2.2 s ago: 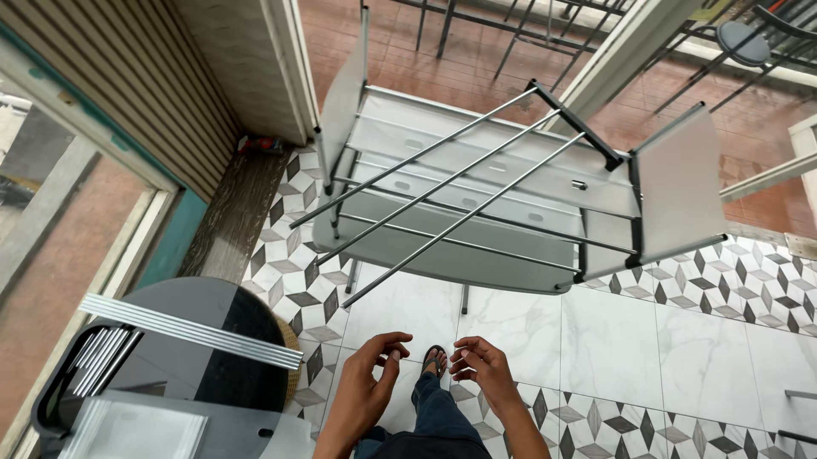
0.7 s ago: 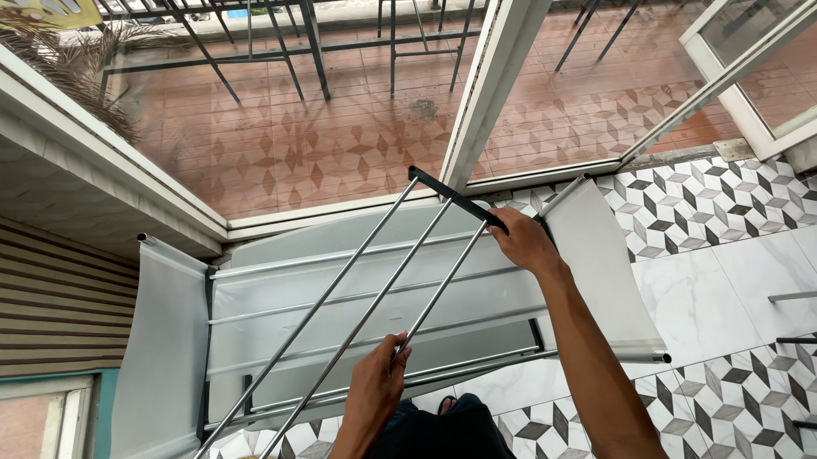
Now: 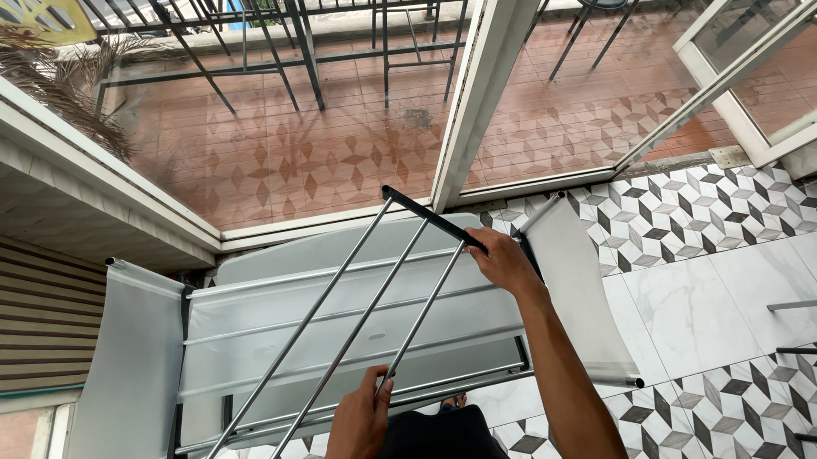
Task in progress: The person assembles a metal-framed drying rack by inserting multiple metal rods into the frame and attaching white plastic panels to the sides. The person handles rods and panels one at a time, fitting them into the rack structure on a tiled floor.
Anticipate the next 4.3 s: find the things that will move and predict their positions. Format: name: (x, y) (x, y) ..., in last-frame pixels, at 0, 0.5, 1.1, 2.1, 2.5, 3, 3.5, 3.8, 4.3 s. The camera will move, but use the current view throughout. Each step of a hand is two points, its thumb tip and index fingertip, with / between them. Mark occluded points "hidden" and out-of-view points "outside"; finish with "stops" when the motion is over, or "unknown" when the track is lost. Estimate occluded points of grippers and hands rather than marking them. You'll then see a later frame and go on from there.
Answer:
left hand: (391, 378)/(388, 378) (390, 378)/(376, 416) (388, 372)/(376, 402) (390, 380)/(387, 404) (391, 384)/(390, 406) (391, 381)/(398, 392) (392, 389)/(384, 377) (398, 388)/(402, 387) (394, 389)/(386, 374)

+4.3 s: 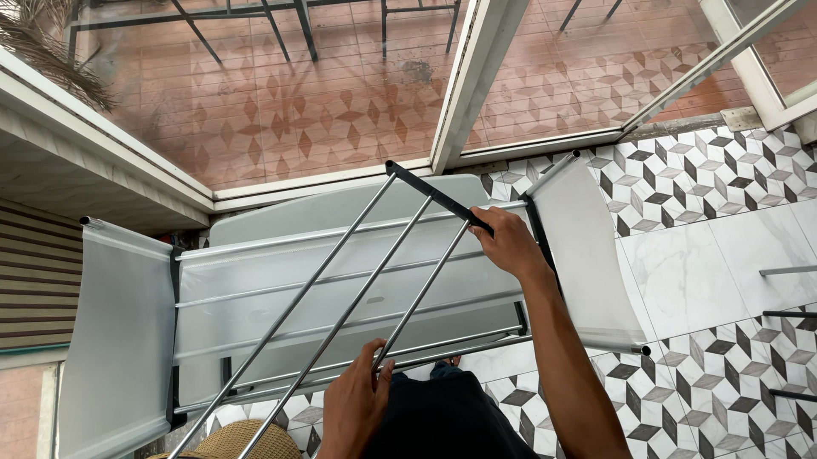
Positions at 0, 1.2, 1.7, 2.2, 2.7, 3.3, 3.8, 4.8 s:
long silver metal rod: (388, 346) (397, 350) (391, 349) (395, 359) (379, 372) (309, 408) outside outside
long silver metal rod: (334, 330) (339, 334) (338, 333) (349, 336) (350, 348) (321, 390) stops
long silver metal rod: (282, 317) (287, 321) (286, 320) (295, 324) (292, 341) (282, 363) stops
black plastic end bracket: (451, 204) (452, 203) (457, 207) (466, 208) (470, 205) (463, 262) (463, 262) hidden
left hand: (388, 361)/(380, 346) (387, 360)/(393, 383) (388, 367)/(380, 366) (373, 381)/(386, 415) (359, 394)/(376, 420) outside outside outside
right hand: (471, 226)/(471, 209) (472, 227)/(472, 210) (475, 230)/(478, 213) (484, 227)/(486, 212) (493, 234)/(495, 215) (394, 374)/(384, 381) outside outside

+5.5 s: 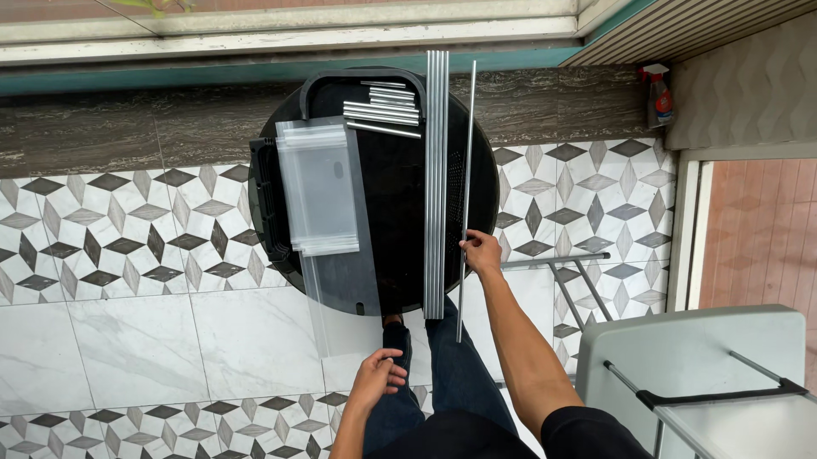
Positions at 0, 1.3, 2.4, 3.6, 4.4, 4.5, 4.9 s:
long silver metal rod: (467, 201) (449, 172) (447, 181) (447, 181) hidden hidden hidden
long silver metal rod: (687, 436) (687, 436) (687, 436) (687, 436) (687, 436) (687, 436) (810, 435)
left hand: (388, 360)/(400, 354) (397, 331)/(407, 329) (393, 340)/(404, 336) outside outside outside outside
right hand: (461, 244)/(466, 234) (449, 229)/(450, 212) (451, 261)/(463, 246) outside outside outside outside

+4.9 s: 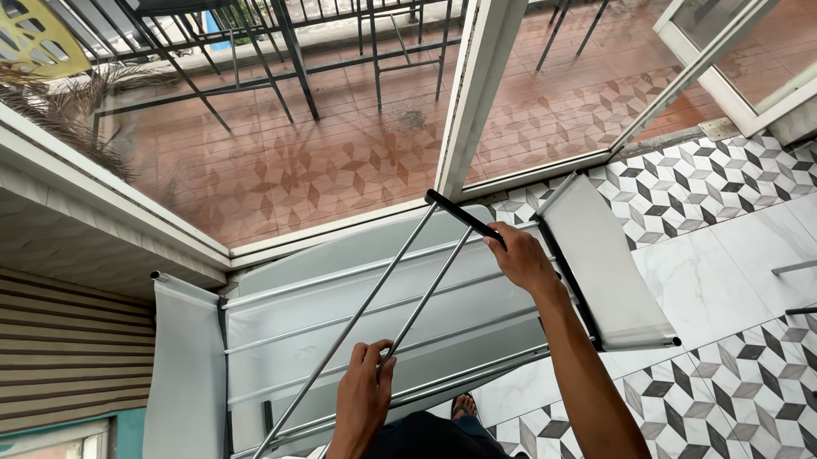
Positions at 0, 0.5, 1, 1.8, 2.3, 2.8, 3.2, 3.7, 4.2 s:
long silver metal rod: (393, 349) (398, 351) (393, 350) (397, 352) (410, 359) (402, 357) (405, 361) (412, 360) (405, 358)
long silver metal rod: (342, 335) (353, 328) (348, 327) (351, 332) (363, 339) (358, 334) (361, 336) (367, 333) (358, 334)
left hand: (392, 362)/(388, 347) (391, 359)/(406, 360) (394, 364)/(389, 355) (396, 365)/(392, 363) (400, 369)/(417, 386) (401, 368)/(407, 375) (396, 374)/(409, 385) (397, 380)/(411, 402) (399, 385)/(400, 386)

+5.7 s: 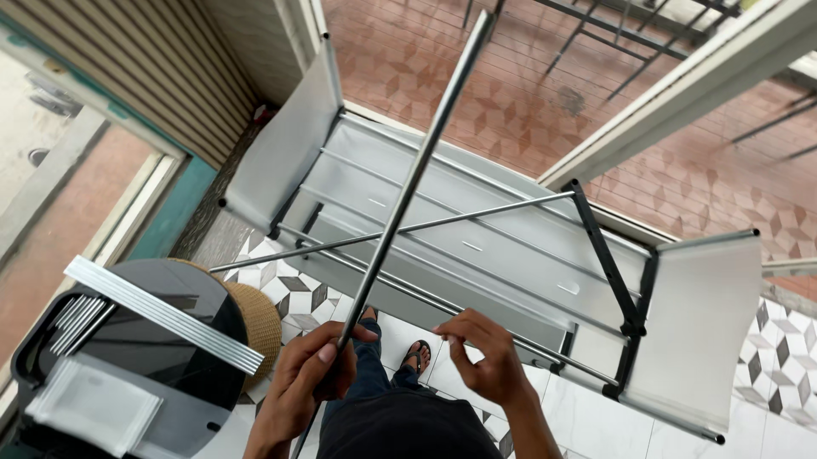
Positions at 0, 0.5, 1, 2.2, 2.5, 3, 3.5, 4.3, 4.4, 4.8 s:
long silver metal rod: (387, 240) outside (126, 359) (220, 299) (216, 303) (208, 302) stops
left hand: (328, 343)/(366, 338) outside outside/(72, 426) (226, 384)/(236, 376) (230, 388)/(239, 381) (237, 396)/(246, 389) (237, 394)/(246, 386) (232, 394)/(241, 386) (230, 395)/(240, 387) (223, 409)/(233, 399)
right hand: (450, 336)/(439, 333) outside (145, 405)/(147, 400) (230, 317)/(232, 315) (228, 321)/(230, 316) (221, 321)/(221, 314) (217, 322)/(216, 315) (220, 326)/(217, 313) (223, 327)/(221, 314) (242, 351)/(239, 339)

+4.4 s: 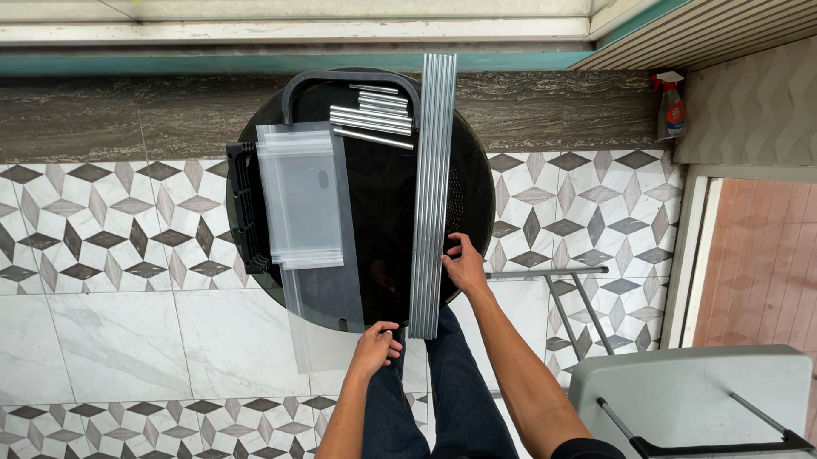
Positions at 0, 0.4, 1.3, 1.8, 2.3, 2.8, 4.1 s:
long silver metal rod: outside outside outside (730, 406) (686, 392) (600, 435) outside
left hand: (388, 331)/(397, 326) (377, 350)/(388, 344) outside outside outside outside outside
right hand: (443, 258)/(451, 238) (437, 314)/(444, 294) outside outside outside outside outside

